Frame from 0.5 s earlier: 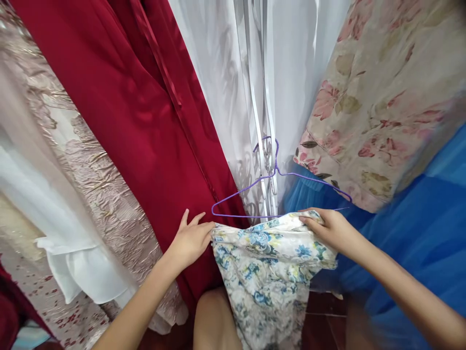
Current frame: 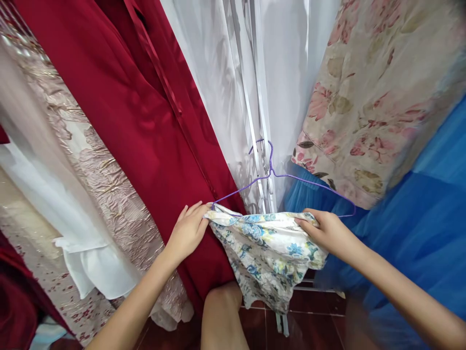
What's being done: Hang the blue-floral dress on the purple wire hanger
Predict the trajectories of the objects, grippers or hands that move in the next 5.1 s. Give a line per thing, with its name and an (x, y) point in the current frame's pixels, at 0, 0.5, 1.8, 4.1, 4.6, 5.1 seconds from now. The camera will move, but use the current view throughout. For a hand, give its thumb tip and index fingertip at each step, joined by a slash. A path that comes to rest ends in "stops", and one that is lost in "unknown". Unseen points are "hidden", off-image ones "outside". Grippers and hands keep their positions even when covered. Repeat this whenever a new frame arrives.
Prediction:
blue-floral white dress: (268, 253) (273, 257) (278, 256) hidden (245, 261) (249, 256)
purple wire hanger: (274, 190) (283, 188) (268, 178) (256, 182) stops
left hand: (207, 218)/(213, 208) (238, 196)/(244, 192) (214, 206)/(220, 213) unknown
right hand: (298, 220)/(304, 229) (318, 238)/(310, 214) unknown

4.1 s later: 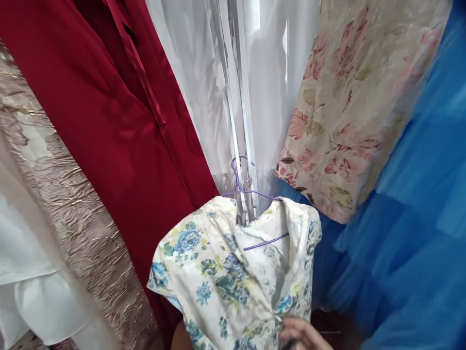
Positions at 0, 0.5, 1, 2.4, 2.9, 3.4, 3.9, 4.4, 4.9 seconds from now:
blue-floral white dress: hidden (226, 282) (230, 276) (240, 265) (241, 258) (270, 263) (265, 313) (284, 290) (254, 279)
purple wire hanger: (244, 194) (244, 194) (244, 194) (244, 194) (244, 194) (244, 194) (244, 194) (244, 194) (230, 206)

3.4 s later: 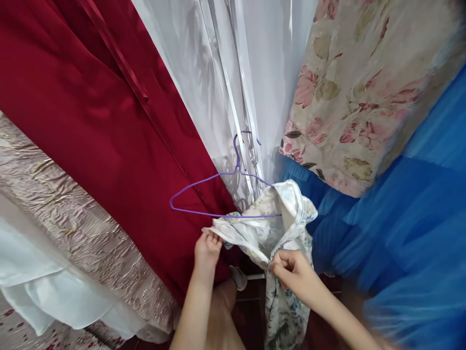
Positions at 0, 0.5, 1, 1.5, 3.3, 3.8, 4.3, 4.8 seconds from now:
blue-floral white dress: (280, 243) (281, 293) (300, 270) (266, 261) hidden hidden (260, 257) (265, 254)
purple wire hanger: (237, 190) (237, 190) (237, 190) (234, 189) hidden (259, 179) stops
left hand: (215, 229)/(215, 230) (283, 247)/(286, 249) (264, 269)/(270, 264) (213, 253)/(215, 262) unknown
right hand: (273, 269)/(281, 279) (284, 273)/(282, 274) (305, 185)/(311, 182) (276, 192)/(277, 193) unknown

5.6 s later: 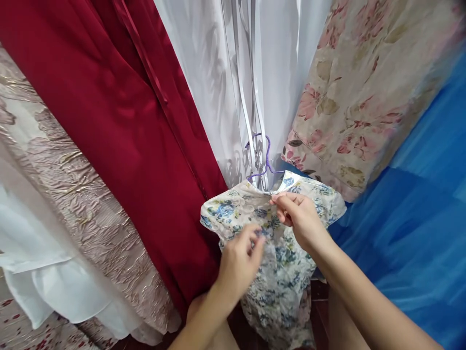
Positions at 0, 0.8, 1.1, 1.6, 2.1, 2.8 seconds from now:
blue-floral white dress: (273, 253) (269, 235) (267, 226) (297, 243) (299, 266) (292, 273)
left hand: (264, 241)/(264, 233) (259, 187)/(260, 194) (194, 186)/(195, 193) (252, 222)/(252, 227) (296, 235)/(298, 240) (233, 263)/(236, 266)
right hand: (273, 196)/(272, 206) (270, 200)/(276, 211) (277, 228)/(289, 236) (303, 234)/(312, 243) (301, 272)/(294, 264) (316, 203)/(315, 193)

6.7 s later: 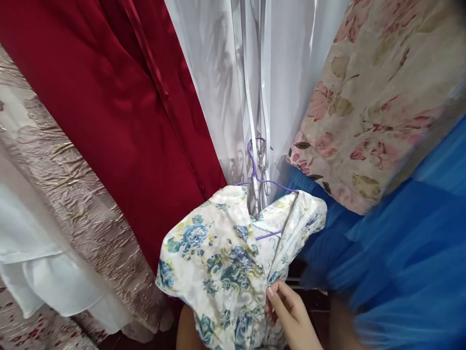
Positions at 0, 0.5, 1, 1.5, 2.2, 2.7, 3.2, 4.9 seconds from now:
blue-floral white dress: (240, 267) (245, 263) (250, 258) (241, 253) (256, 247) (260, 255) (266, 253) (289, 273)
purple wire hanger: (256, 187) (256, 187) (256, 187) (256, 187) (256, 187) (256, 187) (256, 187) (244, 190)

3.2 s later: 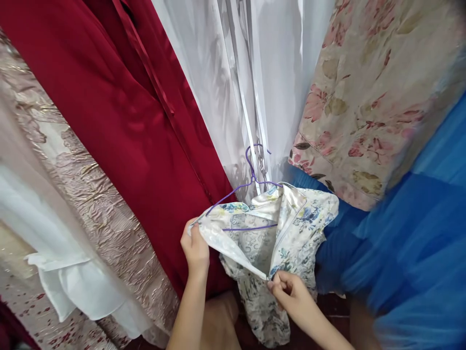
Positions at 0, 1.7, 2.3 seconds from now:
blue-floral white dress: (273, 253) (296, 271) (271, 248)
purple wire hanger: (252, 194) (245, 193) (252, 184)
left hand: (199, 222)/(202, 217) (241, 292)/(247, 286) (209, 203)/(215, 194)
right hand: (265, 279)/(280, 295) (297, 206)/(286, 198) (297, 215)/(292, 209)

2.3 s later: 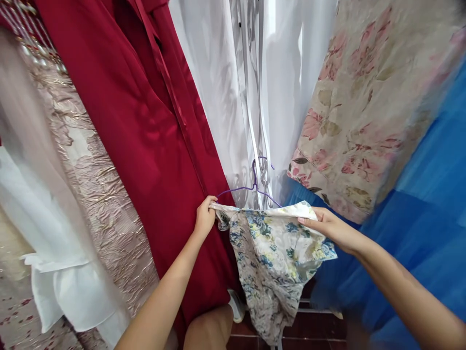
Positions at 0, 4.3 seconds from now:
purple wire hanger: (255, 194) (267, 190)
left hand: (211, 210)/(217, 202) (207, 205)/(205, 202)
right hand: (296, 225)/(292, 220) (329, 209)/(324, 207)

